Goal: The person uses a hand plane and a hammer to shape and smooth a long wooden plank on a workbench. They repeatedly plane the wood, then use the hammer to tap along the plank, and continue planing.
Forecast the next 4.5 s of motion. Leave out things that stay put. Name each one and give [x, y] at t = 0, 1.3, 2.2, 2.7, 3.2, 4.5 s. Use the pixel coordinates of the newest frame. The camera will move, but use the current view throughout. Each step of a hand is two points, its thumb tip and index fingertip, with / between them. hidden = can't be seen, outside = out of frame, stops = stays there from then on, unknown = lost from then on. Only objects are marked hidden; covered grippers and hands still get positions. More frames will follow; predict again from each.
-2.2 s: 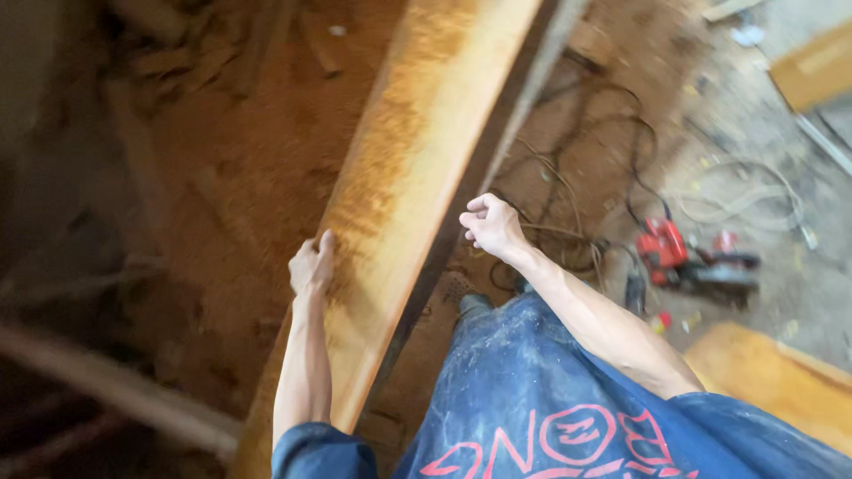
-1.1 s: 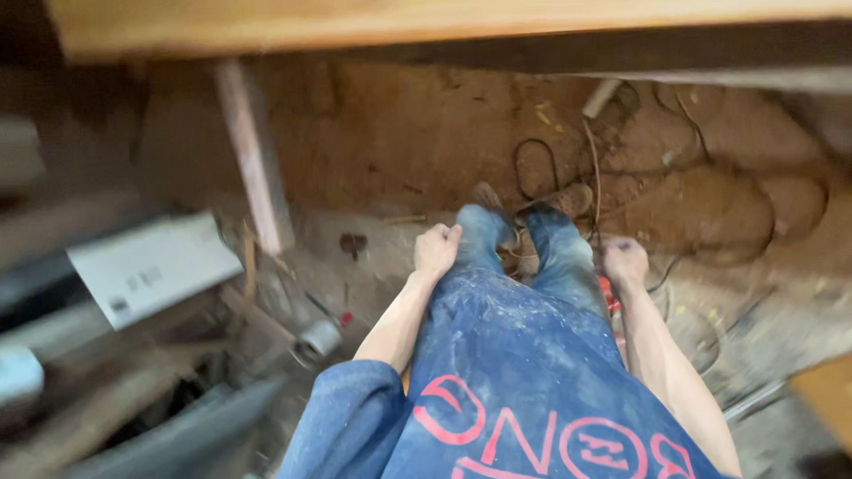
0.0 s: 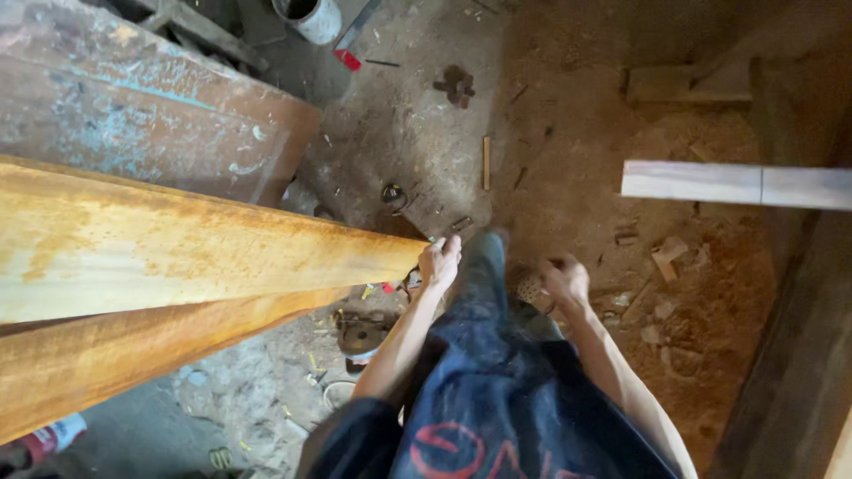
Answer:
long wooden plank: [843, 455] [843, 455] [843, 455] [843, 455] [771, 477] outside
wooden marking gauge: [455, 85] [462, 87] [577, 212] [819, 422] outside outside
left hand: [456, 237]/[454, 247] [417, 94]/[415, 90] [606, 203]/[619, 193] outside outside outside
right hand: [544, 262]/[546, 259] [451, 70]/[458, 72] [619, 212]/[650, 206] [843, 459]/outside outside outside

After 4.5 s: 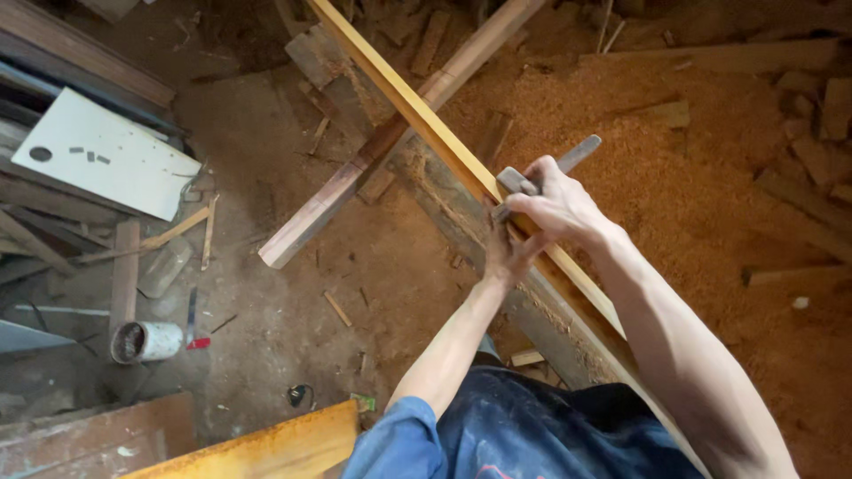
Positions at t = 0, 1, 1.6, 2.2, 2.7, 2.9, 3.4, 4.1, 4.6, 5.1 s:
long wooden plank: [559, 266] [523, 239] [518, 203] [509, 198] [498, 207] [494, 204] [548, 260] [541, 272] [556, 272] [591, 258]
wooden marking gauge: [520, 188] [420, 113] [420, 59] [360, 8] [390, 41] [392, 48] [494, 131] [622, 279] [675, 315] [740, 322]
left hand: [556, 235]/[534, 200] [487, 169]/[424, 142] [489, 129]/[429, 110] [466, 109]/[416, 102] [433, 89]/[393, 86] [449, 111]/[395, 100] [448, 137]/[444, 123] [509, 167]/[458, 136] [527, 162]/[474, 131] [604, 197]/[544, 161]
right hand: [515, 202]/[531, 174] [410, 129]/[416, 100] [410, 70]/[416, 51] [355, 23]/[362, 9] [380, 52]/[388, 33] [380, 62]/[390, 40] [486, 151]/[491, 118] [616, 301]/[624, 262] [663, 334]/[663, 292] [731, 355]/[740, 309]

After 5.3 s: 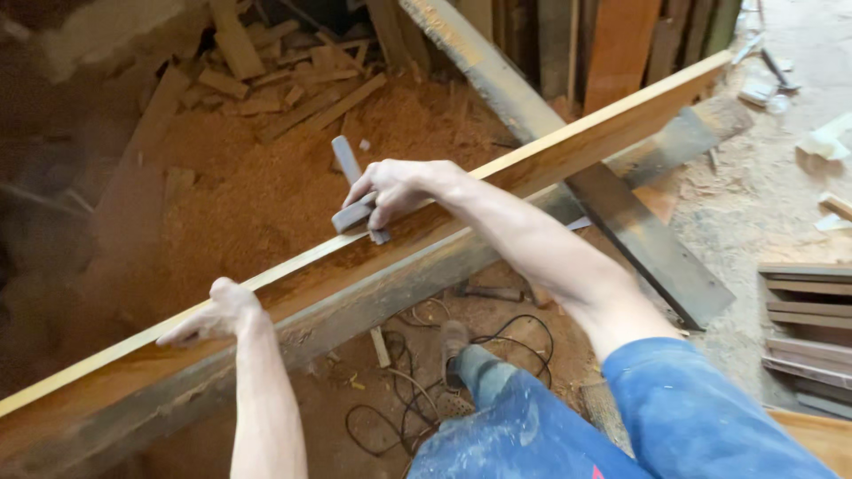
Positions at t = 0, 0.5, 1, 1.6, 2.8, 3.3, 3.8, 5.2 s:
long wooden plank: [313, 277] [306, 273] [323, 283] [314, 314] [378, 286] [373, 293] [395, 234] [385, 229]
wooden marking gauge: [355, 214] [372, 210] [448, 178] [457, 184] [689, 89] [771, 56] [706, 198] [728, 245]
left hand: [218, 286]/[156, 345] [280, 261]/[239, 319] [297, 256]/[272, 306] [320, 251]/[304, 269] [614, 127]/[603, 143] [602, 139]/[599, 146] [629, 137]/[602, 118] [698, 278]/[690, 262]
right hand: [378, 227]/[345, 210] [390, 227]/[359, 210] [463, 195]/[432, 179] [482, 197]/[447, 181] [712, 99]/[671, 87] [786, 73]/[751, 55] [720, 219]/[696, 188] [733, 248]/[733, 248]

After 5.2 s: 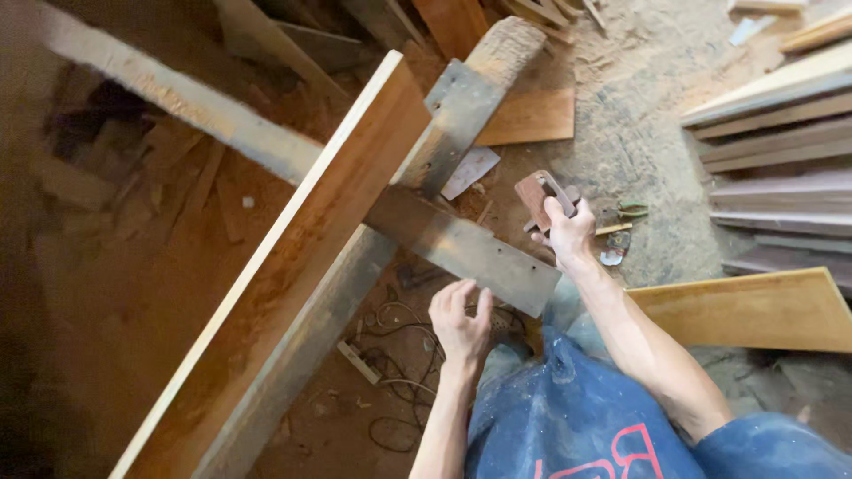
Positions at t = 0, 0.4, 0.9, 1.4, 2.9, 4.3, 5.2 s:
wooden marking gauge: [546, 202] [582, 211] [563, 178] hidden hidden hidden hidden
left hand: [486, 291]/[470, 281] [607, 230]/[593, 215] [631, 177]/[617, 184] [631, 88]/[612, 97] outside outside outside
right hand: [548, 206]/[555, 200] [580, 212]/[586, 208] [571, 171]/[578, 172] [691, 70]/[687, 73] outside outside outside

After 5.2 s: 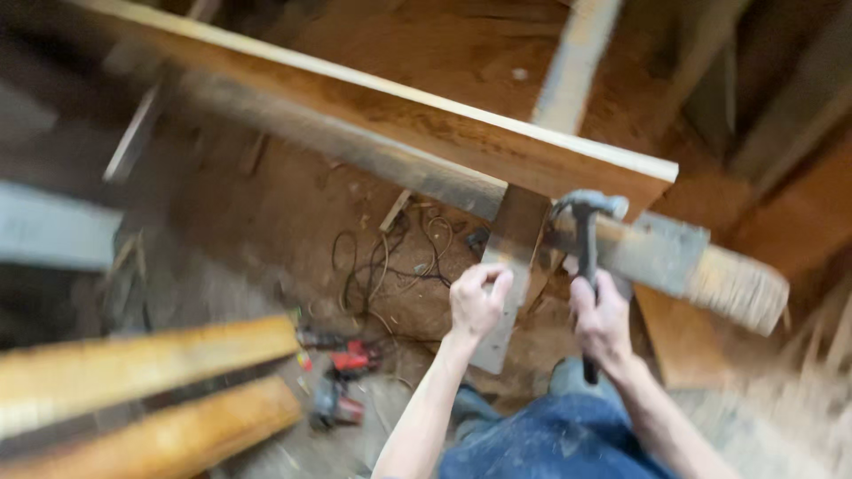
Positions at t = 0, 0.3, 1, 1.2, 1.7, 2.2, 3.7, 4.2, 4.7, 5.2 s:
long wooden plank: [359, 106] [359, 106] [402, 115] [394, 118] [394, 117] [401, 121] [397, 118] [392, 110] [398, 118] [397, 117]
claw hammer: [587, 266] [622, 239] [591, 205] [589, 208] [612, 245] [665, 247] [489, 148] [453, 125] [437, 110] [407, 104]
left hand: [508, 271]/[505, 269] [525, 205]/[522, 191] [532, 142]/[540, 132] [530, 139]/[536, 131] [524, 142]/[531, 132] [522, 140]/[531, 129] [447, 108]/[449, 97] [419, 95]/[418, 81] [399, 82]/[402, 76] [394, 80]/[394, 72]
right hand: [578, 280]/[574, 274] [603, 255]/[603, 248] [575, 221]/[583, 230] [567, 212]/[572, 225] [584, 226]/[597, 237] [627, 235]/[632, 246] [476, 150]/[485, 170] [433, 123]/[441, 148] [414, 108]/[427, 135] [400, 104]/[413, 126]

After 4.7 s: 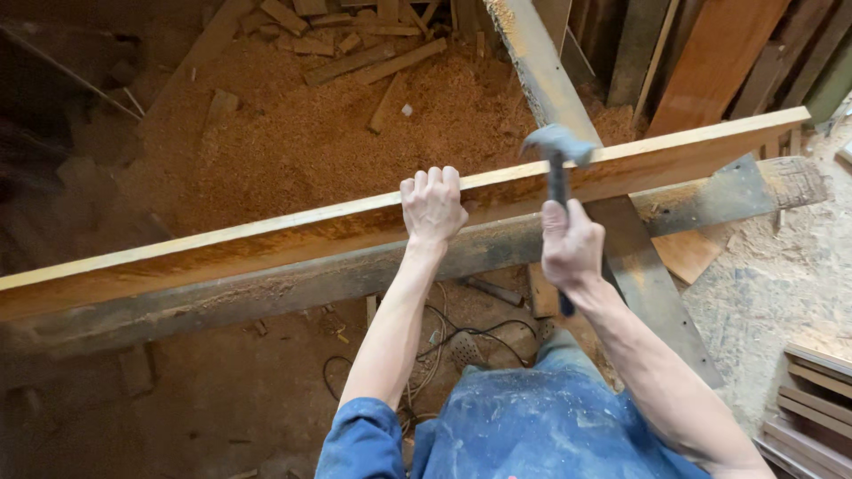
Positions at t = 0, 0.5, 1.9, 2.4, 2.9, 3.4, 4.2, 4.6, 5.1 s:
long wooden plank: [366, 224] [364, 220] [312, 229] [314, 227] [319, 229] [259, 244] [233, 244] [237, 253] [207, 258]
claw hammer: [559, 197] [509, 209] [452, 213] [413, 220] [428, 217] [345, 255] [289, 244] [295, 235] [271, 267]
left hand: [443, 193]/[450, 185] [442, 193]/[445, 186] [381, 213]/[360, 200] [385, 216]/[356, 204] [368, 218]/[352, 207] [306, 237]/[279, 223] [263, 240]/[232, 225] [254, 245]/[220, 230] [194, 252]/[186, 245]
right hand: [545, 209]/[545, 225] [514, 213]/[520, 224] [433, 226]/[442, 239] [415, 229]/[426, 232] [406, 239]/[419, 250] [338, 251]/[355, 266] [269, 265]/[294, 274] [280, 251]/[304, 263] [248, 288]/[262, 298]

